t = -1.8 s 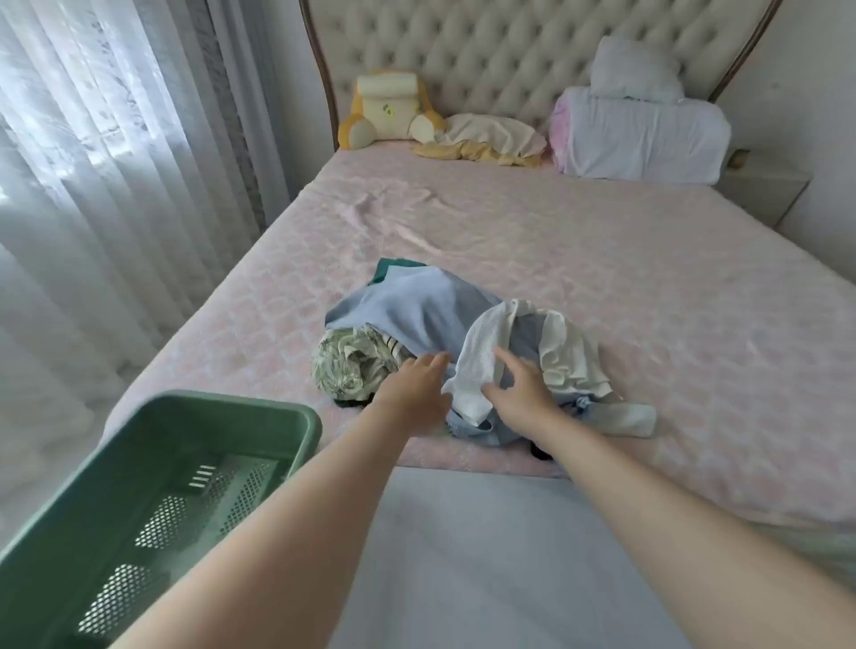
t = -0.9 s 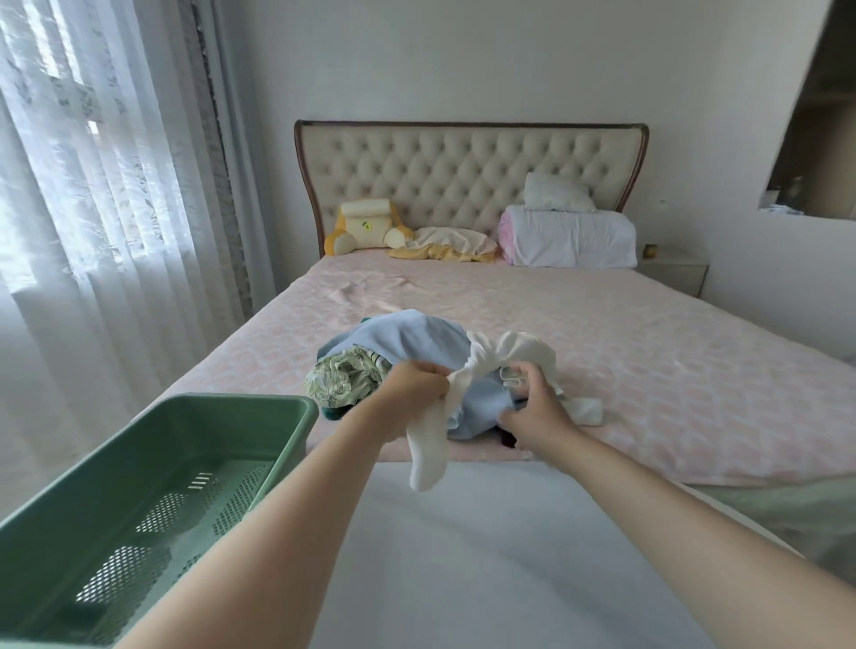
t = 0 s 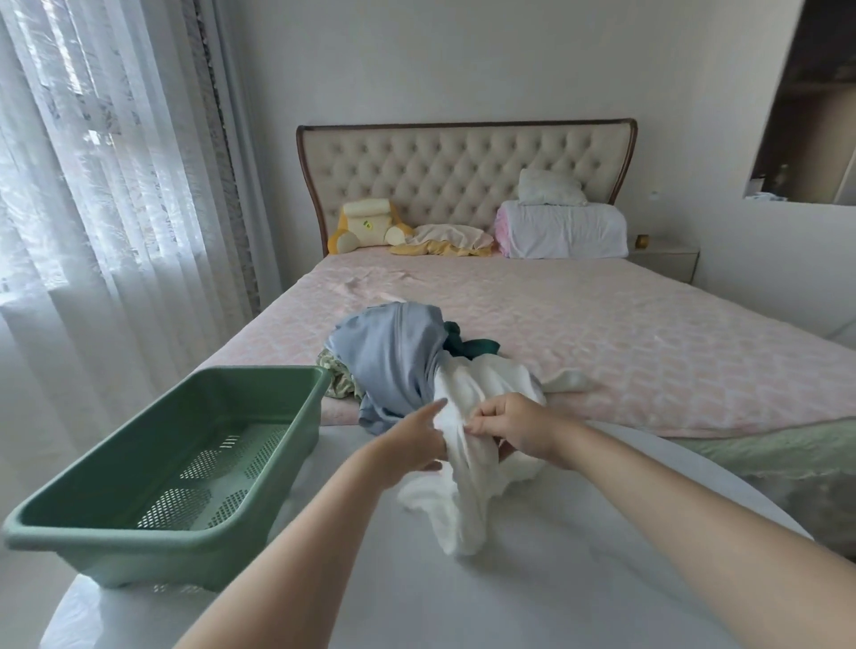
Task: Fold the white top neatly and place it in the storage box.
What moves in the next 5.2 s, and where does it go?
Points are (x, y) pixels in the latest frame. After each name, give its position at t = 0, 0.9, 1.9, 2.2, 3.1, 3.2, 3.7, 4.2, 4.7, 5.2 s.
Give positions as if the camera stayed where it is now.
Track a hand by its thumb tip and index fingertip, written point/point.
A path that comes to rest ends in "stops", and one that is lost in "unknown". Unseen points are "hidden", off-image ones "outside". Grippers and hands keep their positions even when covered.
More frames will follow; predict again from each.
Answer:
white hooded top: (475, 435) (489, 484) (483, 522) (483, 522) (483, 522) (483, 522) (483, 574) (469, 551) (473, 575) (462, 600)
light blue garment: (391, 355) (370, 362) (367, 373) (381, 366) (399, 351) stops
black garment: hidden hidden (470, 404) (469, 379) (507, 351) stops
pale green patterned garment: (334, 375) hidden (501, 468) (499, 337) (499, 337) (499, 337) (499, 337) hidden hidden hidden
left hand: (446, 447)/(456, 409) (424, 428)/(427, 374) (381, 407)/(400, 367) (390, 343)/(399, 329) (424, 381)/(427, 336) (429, 403)/(442, 372) (425, 533)/(433, 525) (351, 460)/(364, 456) (390, 523)/(426, 525) (442, 596)/(437, 537)
right hand: (463, 424)/(471, 443) (494, 442)/(493, 440) (464, 470)/(454, 392) (436, 385)/(451, 367) (480, 399)/(470, 380) (480, 423)/(462, 414) (528, 534)/(467, 487) (510, 466)/(523, 455) (483, 532)/(476, 529) (483, 554)/(458, 512)

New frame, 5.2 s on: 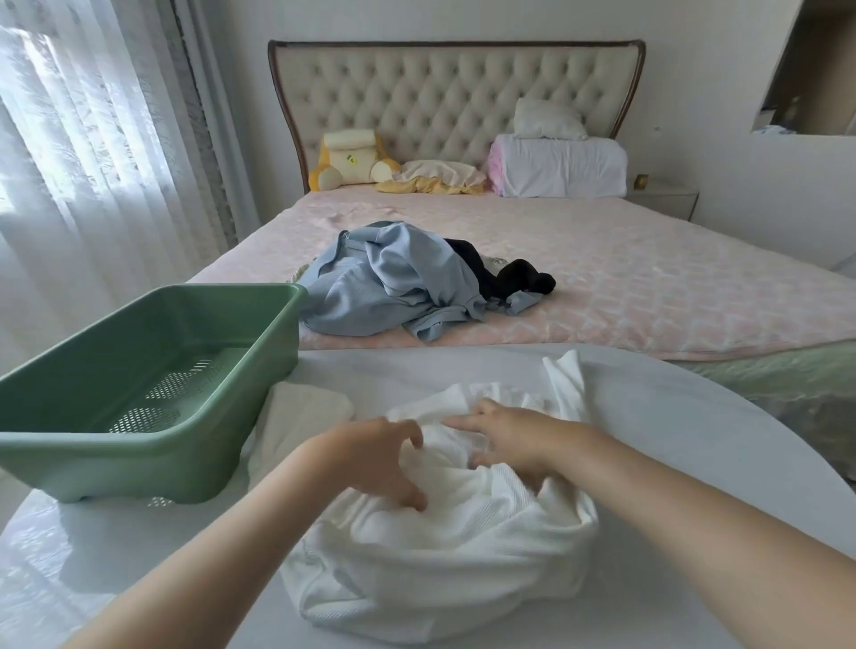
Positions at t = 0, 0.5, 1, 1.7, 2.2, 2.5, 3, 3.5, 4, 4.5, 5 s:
white hooded top: (448, 515) (436, 434) (431, 417) (461, 509) (462, 523) (462, 511) (471, 499) (465, 457) (469, 509) (494, 513) (486, 515)
left hand: (427, 501)/(423, 447) (406, 391)/(410, 369) (355, 354)/(390, 344) (357, 440)/(390, 414) (382, 401)/(388, 397) (428, 335)/(436, 318) (418, 427)/(423, 426) (447, 504)/(457, 460) (414, 470)/(407, 447) (453, 494)/(462, 435) (382, 432)/(401, 422)
right hand: (471, 463)/(445, 425) (533, 376)/(528, 332) (519, 319)/(534, 349) (489, 456)/(439, 428) (505, 505)/(492, 500) (435, 406)/(444, 363) (539, 303)/(541, 313) (500, 435)/(478, 428) (481, 427)/(449, 432) (522, 460)/(552, 462) (497, 439)/(455, 411)

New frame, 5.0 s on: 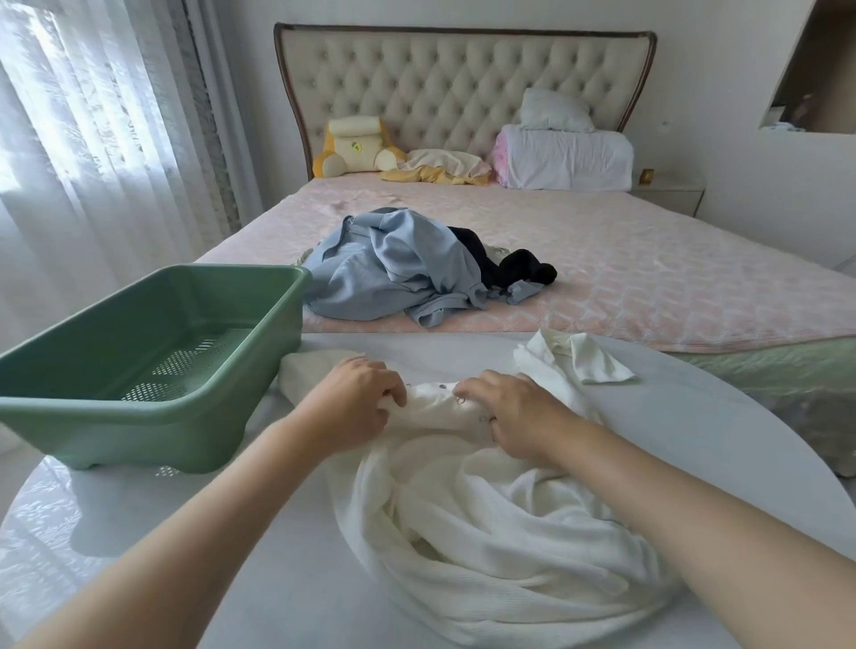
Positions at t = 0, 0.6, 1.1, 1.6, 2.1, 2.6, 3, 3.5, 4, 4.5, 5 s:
white hooded top: (481, 495) (468, 504) (473, 475) (481, 485) (463, 441) (480, 469) (481, 465) (475, 465) (491, 450) (498, 467) (457, 458)
left hand: (383, 410)/(402, 401) (381, 433)/(384, 409) (312, 429)/(312, 429) (371, 407)/(376, 383) (328, 278)/(333, 274) (366, 369)/(376, 334) (420, 431)/(441, 394) (370, 366)/(375, 353) (439, 316)/(435, 259) (389, 419)/(384, 422) (351, 368)/(357, 337)
right hand: (494, 420)/(455, 392) (407, 428)/(403, 413) (487, 340)/(483, 345) (448, 389)/(437, 380) (461, 314)/(471, 316) (462, 385)/(447, 342) (471, 390)/(503, 393) (458, 376)/(462, 381) (491, 355)/(505, 302) (440, 453)/(415, 389) (426, 446)/(442, 396)

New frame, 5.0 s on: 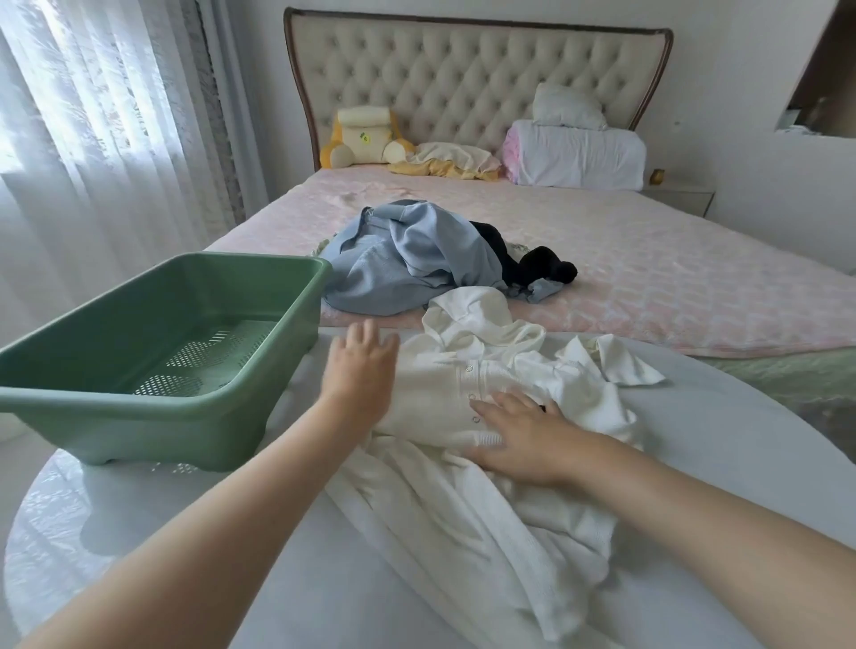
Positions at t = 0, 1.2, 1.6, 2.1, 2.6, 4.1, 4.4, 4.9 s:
white hooded top: (488, 462) (459, 458) (467, 453) (488, 426) (496, 474) (505, 477) (501, 468) (518, 471)
left hand: (377, 366)/(383, 333) (342, 519)/(353, 409) outside/(484, 556) (389, 406)/(427, 400) (493, 570)/(485, 512) (527, 366)/(534, 363) (509, 378)/(489, 350) (552, 408)/(540, 364)
right hand: (458, 450)/(470, 397) (438, 465)/(440, 399) (527, 490)/(535, 489) (577, 449)/(566, 445) (545, 504)/(548, 514) (580, 386)/(560, 365) (612, 388)/(623, 380) (579, 402)/(578, 374)

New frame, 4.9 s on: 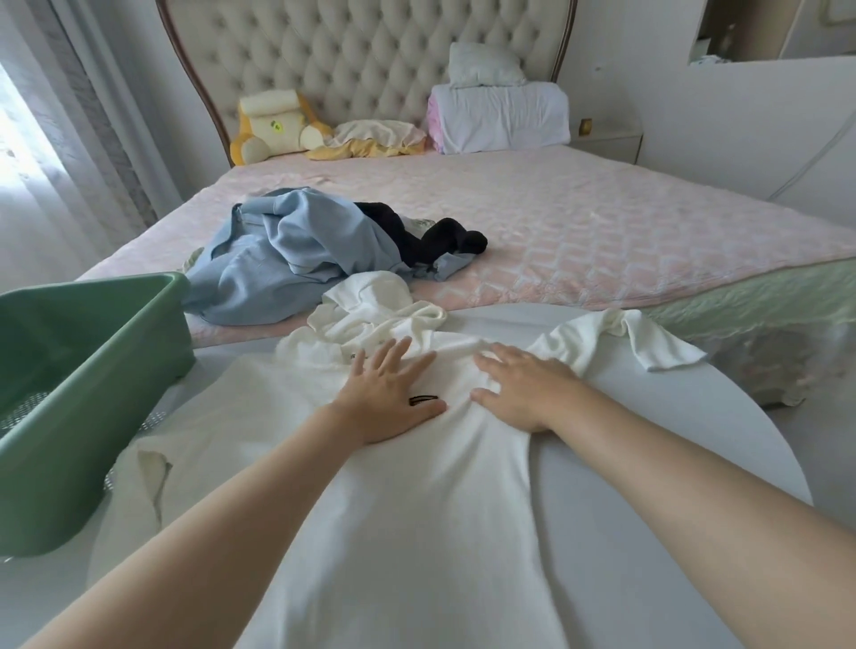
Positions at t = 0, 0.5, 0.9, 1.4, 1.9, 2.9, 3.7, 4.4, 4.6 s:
white hooded top: (415, 475) (400, 475) (358, 492) (355, 504) (387, 462) (351, 487) (372, 495) (349, 495) (364, 497)
left hand: (443, 400)/(433, 351) (333, 392)/(357, 364) (200, 430)/(200, 435) (199, 431)/(208, 409) (332, 364)/(339, 348) (300, 418)/(303, 411) (324, 378)/(331, 383) (259, 338)/(273, 340) (296, 426)/(314, 425)
right hand: (475, 387)/(477, 354) (429, 405)/(426, 367) (309, 420)/(319, 381) (303, 460)/(307, 414) (384, 319)/(378, 302) (421, 403)/(413, 391) (401, 375)/(406, 379) (428, 328)/(414, 328) (425, 379)/(403, 393)

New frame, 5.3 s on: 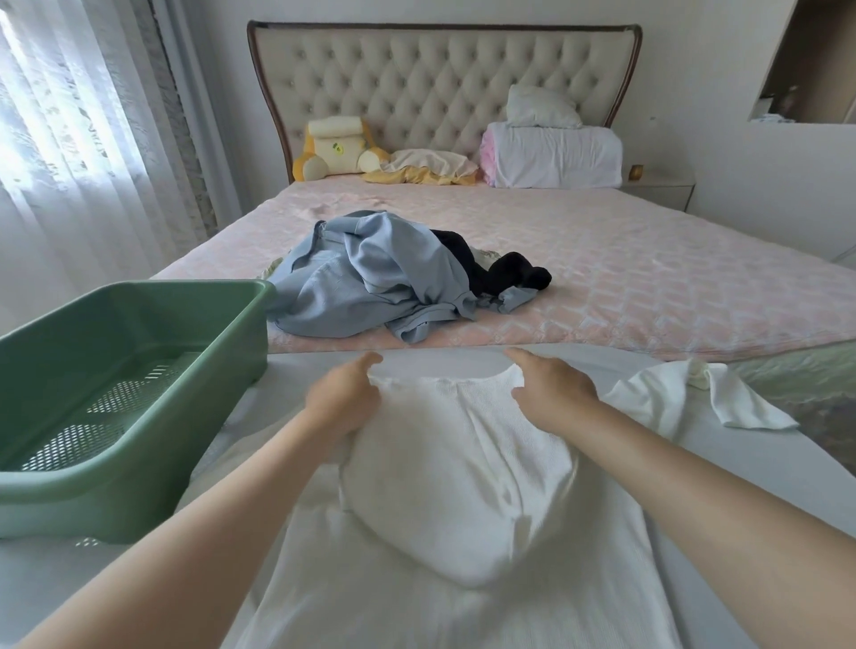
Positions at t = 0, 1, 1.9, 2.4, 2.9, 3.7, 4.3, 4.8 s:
white hooded top: (461, 515) (457, 519) (459, 527) (469, 519) (471, 520) (461, 507) (422, 534) (431, 551)
left hand: (369, 382)/(378, 356) (348, 427)/(394, 416) (394, 420)/(412, 414) (478, 477)/(487, 470) (487, 443)/(499, 463) (416, 405)/(404, 376) (304, 391)/(324, 358) (184, 415)/(212, 375)
right hand: (517, 381)/(510, 345) (412, 451)/(421, 444) (514, 404)/(474, 409) (535, 396)/(520, 403) (545, 396)/(533, 414) (444, 400)/(450, 372) (334, 444)/(331, 422) (180, 550)/(219, 539)

